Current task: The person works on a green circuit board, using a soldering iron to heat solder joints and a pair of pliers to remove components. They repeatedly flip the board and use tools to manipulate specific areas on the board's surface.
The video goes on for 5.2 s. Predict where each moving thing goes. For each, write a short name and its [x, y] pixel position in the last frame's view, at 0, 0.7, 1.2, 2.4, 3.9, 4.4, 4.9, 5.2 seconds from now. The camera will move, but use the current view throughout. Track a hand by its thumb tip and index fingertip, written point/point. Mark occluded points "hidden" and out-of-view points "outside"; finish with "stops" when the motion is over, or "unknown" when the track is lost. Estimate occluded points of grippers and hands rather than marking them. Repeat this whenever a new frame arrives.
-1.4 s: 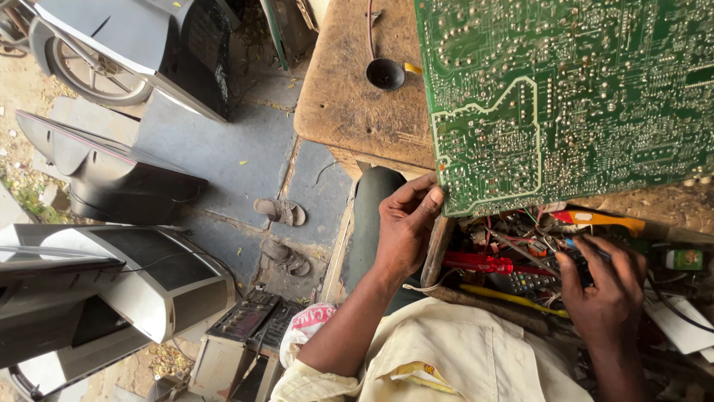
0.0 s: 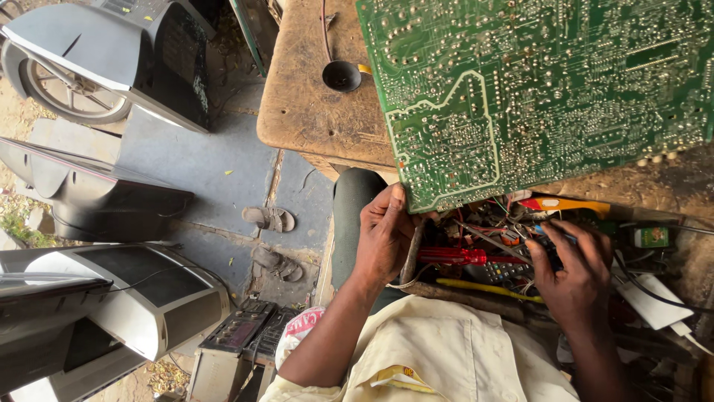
left hand: [398, 189]/[425, 194] [392, 187]/[416, 188] [373, 177]/[398, 172] [445, 199]/[399, 171] [455, 202]/[408, 176] [424, 201]/[399, 172] stops
right hand: [532, 242]/[545, 225] [533, 246]/[547, 230] [546, 245]/[575, 225] [552, 237]/[565, 228] [550, 239]/[568, 230] [491, 194]/[511, 175] stops

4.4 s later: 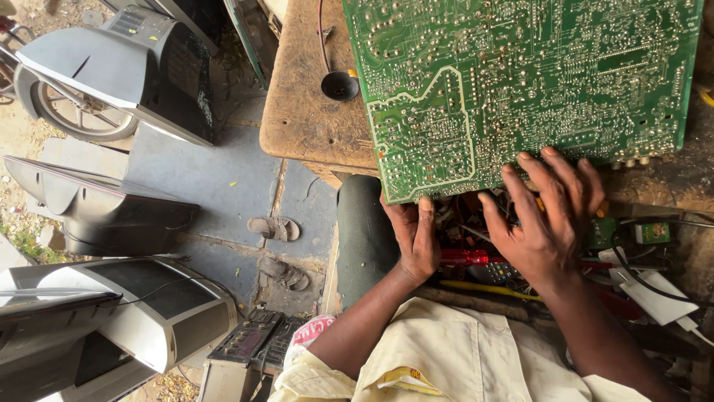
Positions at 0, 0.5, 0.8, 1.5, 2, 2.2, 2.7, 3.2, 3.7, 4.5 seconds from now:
green circuit board: [520, 69] [516, 71] [516, 71] [513, 82] [513, 82] [514, 82] [513, 82] [502, 80] stops
right hand: [489, 192]/[508, 172] [494, 188]/[504, 170] [494, 189]/[505, 172] [478, 189]/[501, 174] [470, 190]/[501, 174] [465, 192]/[500, 173] [461, 191]/[499, 171] [565, 185]/[604, 156] [532, 176]/[571, 153] [545, 178]/[574, 155]

